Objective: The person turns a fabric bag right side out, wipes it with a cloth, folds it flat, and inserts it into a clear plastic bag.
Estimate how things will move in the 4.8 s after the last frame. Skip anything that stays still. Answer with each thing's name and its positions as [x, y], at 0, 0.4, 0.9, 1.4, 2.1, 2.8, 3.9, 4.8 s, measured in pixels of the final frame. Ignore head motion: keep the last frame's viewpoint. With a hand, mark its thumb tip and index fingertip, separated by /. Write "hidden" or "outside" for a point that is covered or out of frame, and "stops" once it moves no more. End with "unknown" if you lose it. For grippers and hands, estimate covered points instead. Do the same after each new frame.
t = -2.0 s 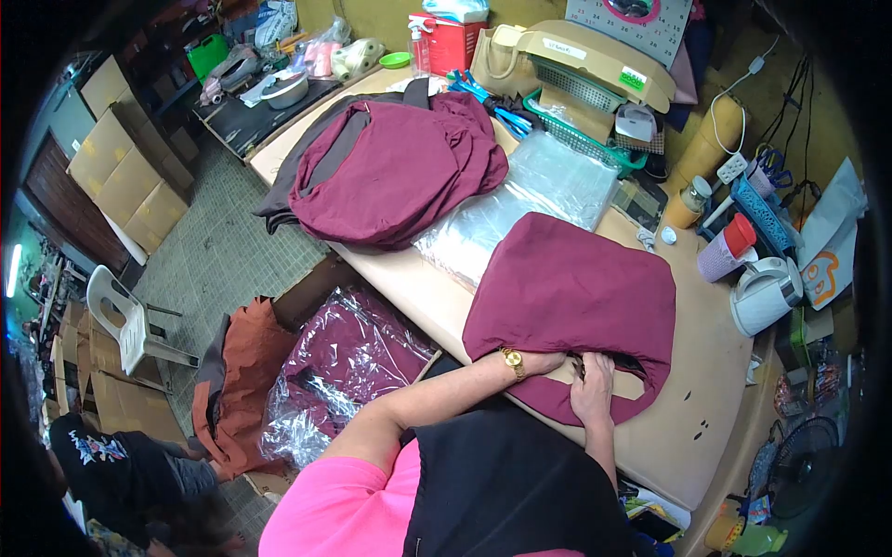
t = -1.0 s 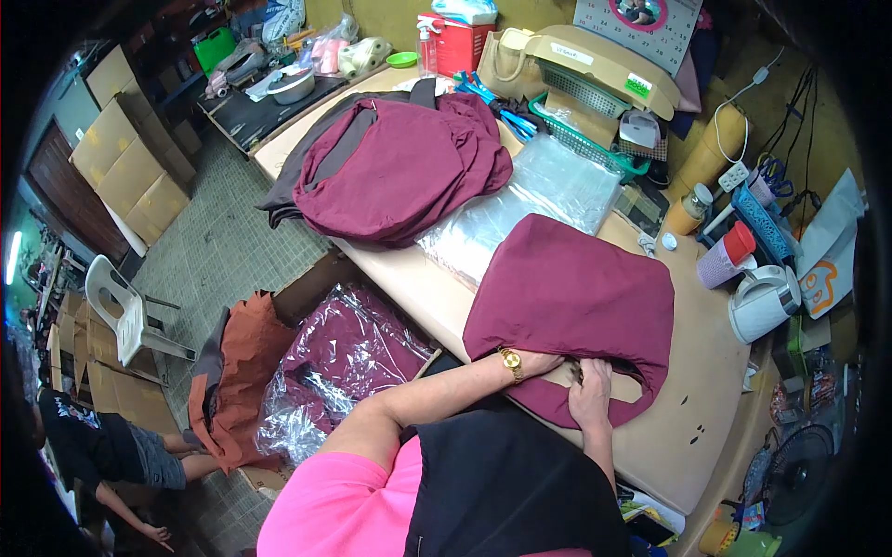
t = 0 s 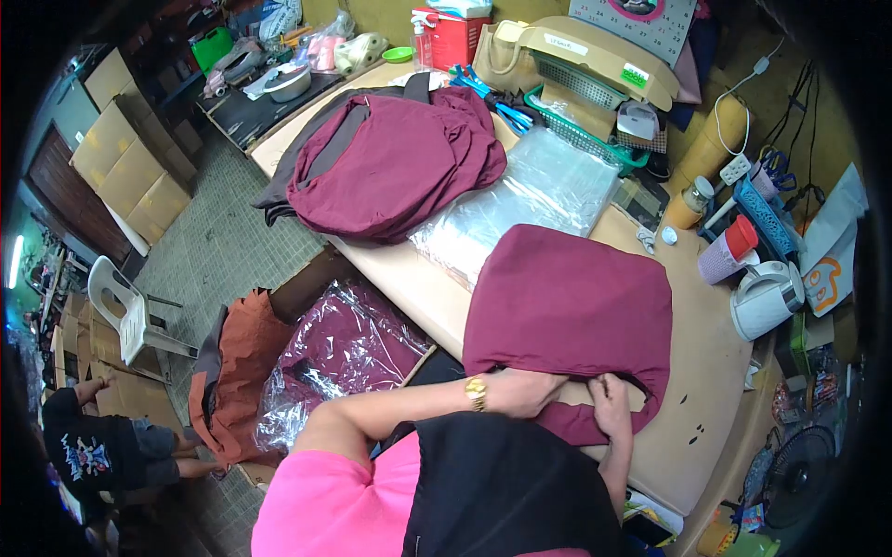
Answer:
maroon fabric shoulder bag: [571, 311] [574, 304] [595, 307] [596, 306] [596, 306] [593, 305] [593, 306] [604, 307]
black thread snips: [558, 385] [555, 378] [551, 370] stops
left hand: [560, 386]/[572, 371] [489, 351]/[461, 332] [535, 368]/[536, 333] [530, 367]/[532, 335] [527, 343]/[532, 336] [530, 363]/[531, 338] stops
right hand: [591, 380]/[592, 385] [538, 374]/[533, 367] [527, 368]/[537, 357] [537, 361]/[540, 362] [527, 365]/[529, 365] [539, 361]/[540, 361] [532, 364]/[535, 365] [530, 364]/[540, 362]

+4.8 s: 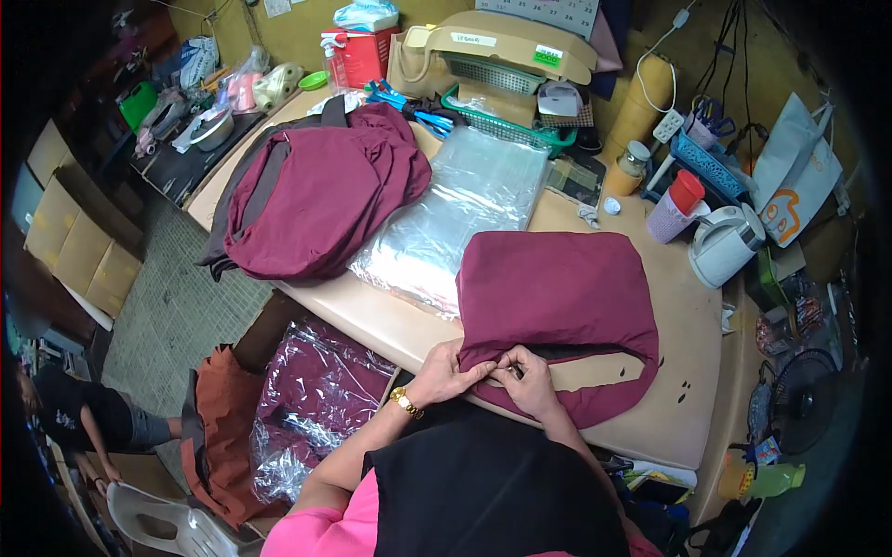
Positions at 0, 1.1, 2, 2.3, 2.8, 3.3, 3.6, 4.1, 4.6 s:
maroon fabric shoulder bag: [555, 295] [548, 293] [536, 281] [535, 281] [556, 290] [581, 298] [585, 297] [582, 302] [545, 300]
black thread snips: [513, 370] [561, 359] [538, 376] [542, 378] [522, 375] [501, 371] [502, 376] [507, 372] [657, 339]
left hand: [486, 365]/[487, 348] [465, 350]/[469, 325] [529, 339]/[528, 330] [531, 335]/[529, 331] [541, 364]/[546, 358] [494, 364]/[479, 347] [494, 368]/[484, 352] [481, 368]/[477, 357] [418, 314]/[397, 275]
right hand: [493, 367]/[503, 363] [557, 353]/[555, 334] [547, 375]/[542, 350] [545, 373]/[549, 343] [597, 348]/[600, 335] [493, 374]/[501, 359] [497, 376]/[507, 357] [512, 371]/[508, 361] [641, 334]/[645, 332]

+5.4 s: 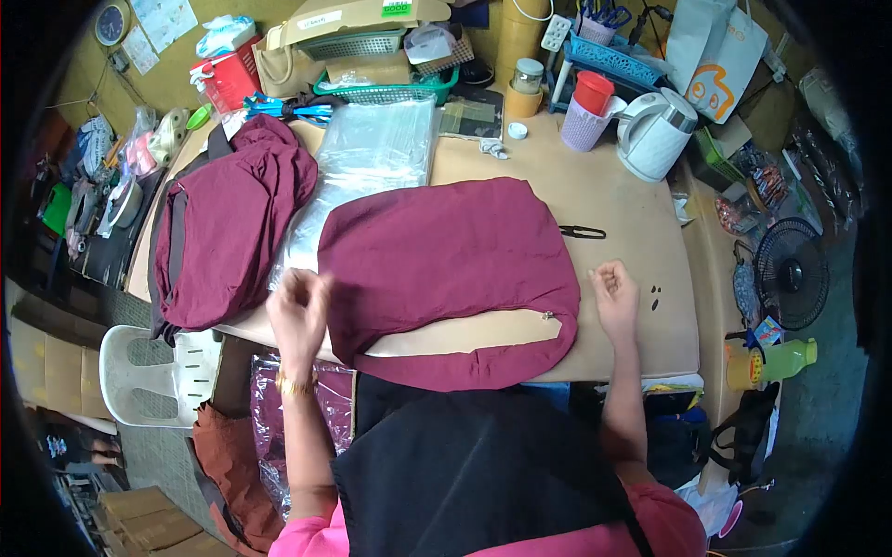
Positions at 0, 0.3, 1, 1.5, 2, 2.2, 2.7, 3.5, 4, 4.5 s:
maroon fabric shoulder bag: [446, 259] [444, 256] [430, 248] [432, 250] [427, 256] [426, 258] [424, 253] [431, 244] stops
left hand: [328, 275]/[317, 280] [409, 376]/[405, 354] [468, 313]/[452, 312] [509, 291]/[501, 289] [504, 294]/[487, 291] [504, 297]/[491, 289] [501, 290]/[496, 272] [480, 289]/[484, 306] [490, 287]/[471, 281] [506, 315]/[478, 298]
right hand: [588, 269]/[594, 272] [524, 345]/[528, 340] [559, 303]/[554, 303] [507, 323]/[498, 307] [518, 312]/[508, 314] [516, 308]/[503, 302] [507, 295]/[493, 292] [526, 276]/[519, 296] [472, 315]/[483, 304] [504, 274]/[510, 292]

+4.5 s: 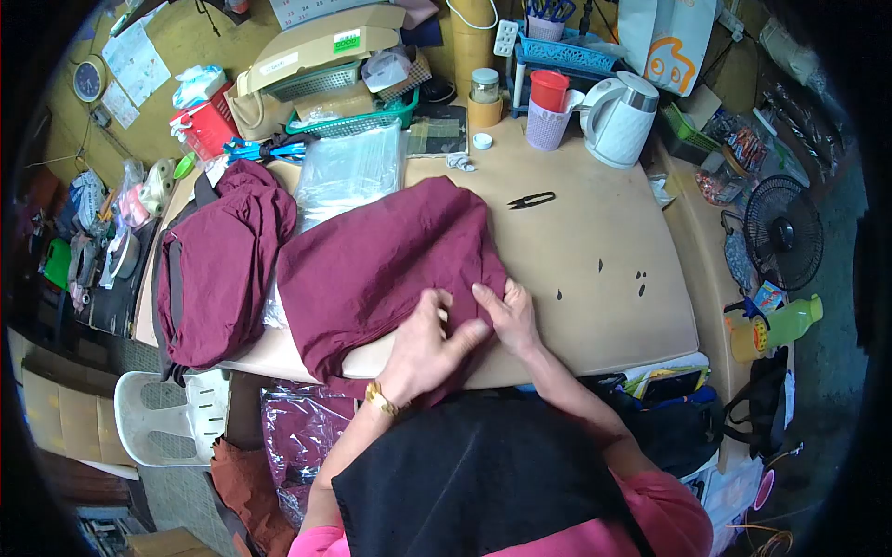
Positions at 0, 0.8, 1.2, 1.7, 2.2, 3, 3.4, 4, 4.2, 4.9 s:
maroon fabric shoulder bag: [392, 265] [408, 259] [410, 259] [420, 253] [415, 249] [419, 266] [428, 274] [447, 277] [437, 275] [444, 279]
small crumpled white cloth: [460, 163] [460, 163] [460, 163] [460, 163] [460, 163] [460, 163] [460, 163] [452, 164] [453, 171] [451, 339]
left hand: [475, 321]/[448, 308] [458, 328]/[438, 334] [455, 317]/[439, 334] [429, 332]/[412, 332] [433, 339]/[422, 331] [323, 340]/[352, 338] [373, 357]/[359, 335] [428, 327]/[413, 287] [427, 325]/[410, 284] [433, 323]/[424, 288]
right hand: [475, 282]/[485, 298] [506, 253]/[496, 247] [474, 316]/[471, 307] [492, 269]/[490, 250] [424, 346]/[430, 320] [511, 325]/[530, 317] [519, 337]/[508, 283] [458, 162]/[443, 156] [454, 168]/[451, 166] [459, 338]/[457, 336]

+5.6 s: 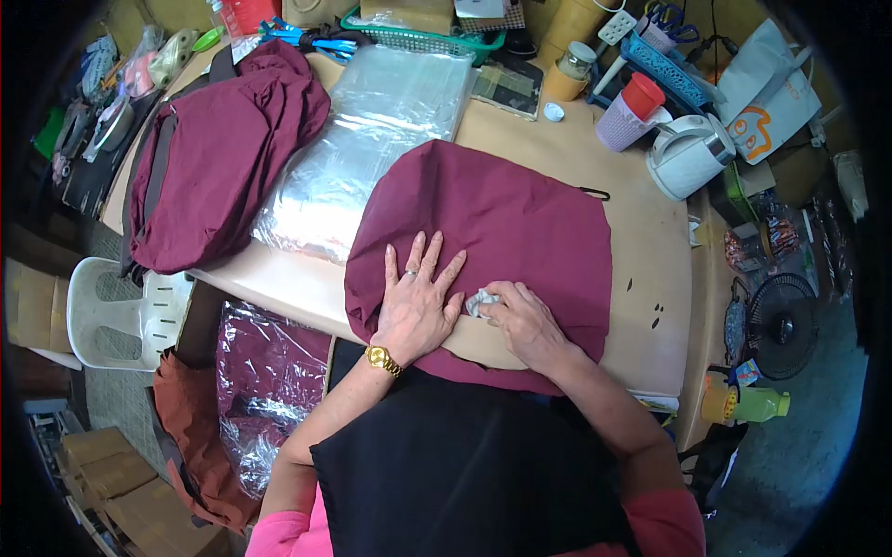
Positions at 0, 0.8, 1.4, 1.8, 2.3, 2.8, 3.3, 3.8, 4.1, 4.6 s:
maroon fabric shoulder bag: [484, 242] [480, 237] [508, 251] [511, 250] [512, 252] [500, 248] [486, 249] [483, 250] [482, 251] [499, 255]
small crumpled white cloth: [481, 302] [479, 303] [477, 304] [488, 307] [486, 309] [483, 311] [498, 313] [467, 309] [467, 297] [506, 304]
right hand: [493, 313]/[485, 306] [550, 105]/[550, 105] [489, 317]/[485, 314] [497, 317]/[492, 312] [483, 316]/[478, 313] [496, 321]/[490, 317] [511, 320]/[506, 319] [476, 312]/[476, 311] [475, 311]/[476, 309] [506, 314]/[508, 311]

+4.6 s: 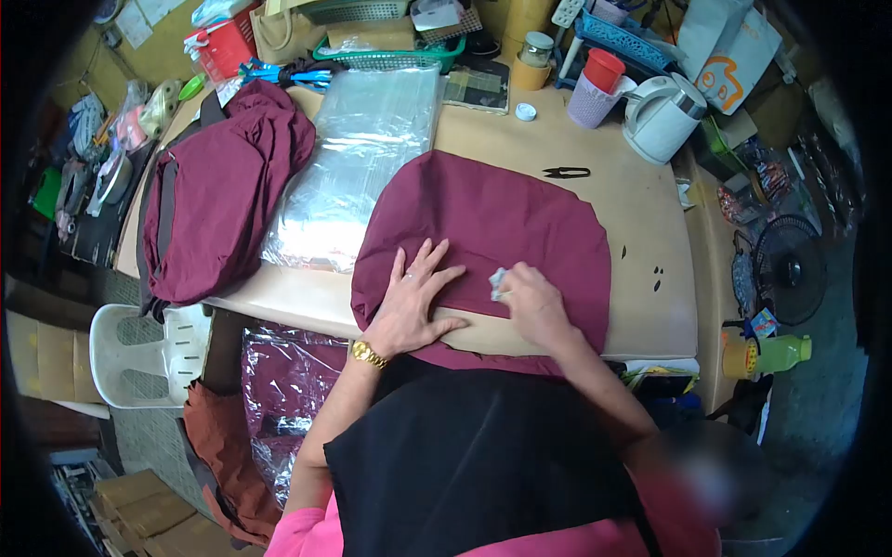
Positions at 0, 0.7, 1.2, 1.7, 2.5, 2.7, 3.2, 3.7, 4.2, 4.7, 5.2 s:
maroon fabric shoulder bag: [484, 240] [496, 250] [495, 248] [494, 249] [495, 248] [496, 247] [503, 204] [511, 193] stops
small crumpled white cloth: [499, 284] [476, 297] [480, 293] [466, 293] [480, 294] [492, 297] [501, 239] [450, 276] [450, 306] [449, 306] [458, 291]
left hand: [460, 309]/[462, 267] [464, 288]/[452, 280] [463, 289]/[453, 282] [460, 289]/[448, 282] [459, 298]/[448, 287] [458, 298]/[449, 286] [399, 305]/[413, 301] [448, 312]/[438, 267] stops
right hand: [502, 294]/[503, 291] [488, 306]/[484, 301] [487, 303]/[485, 301] [477, 306]/[476, 304] [490, 300]/[486, 300] [500, 311]/[497, 305] [512, 244]/[508, 239] [458, 282]/[460, 279] [456, 306]/[460, 304] [454, 302]/[460, 304] [464, 289]/[469, 288]

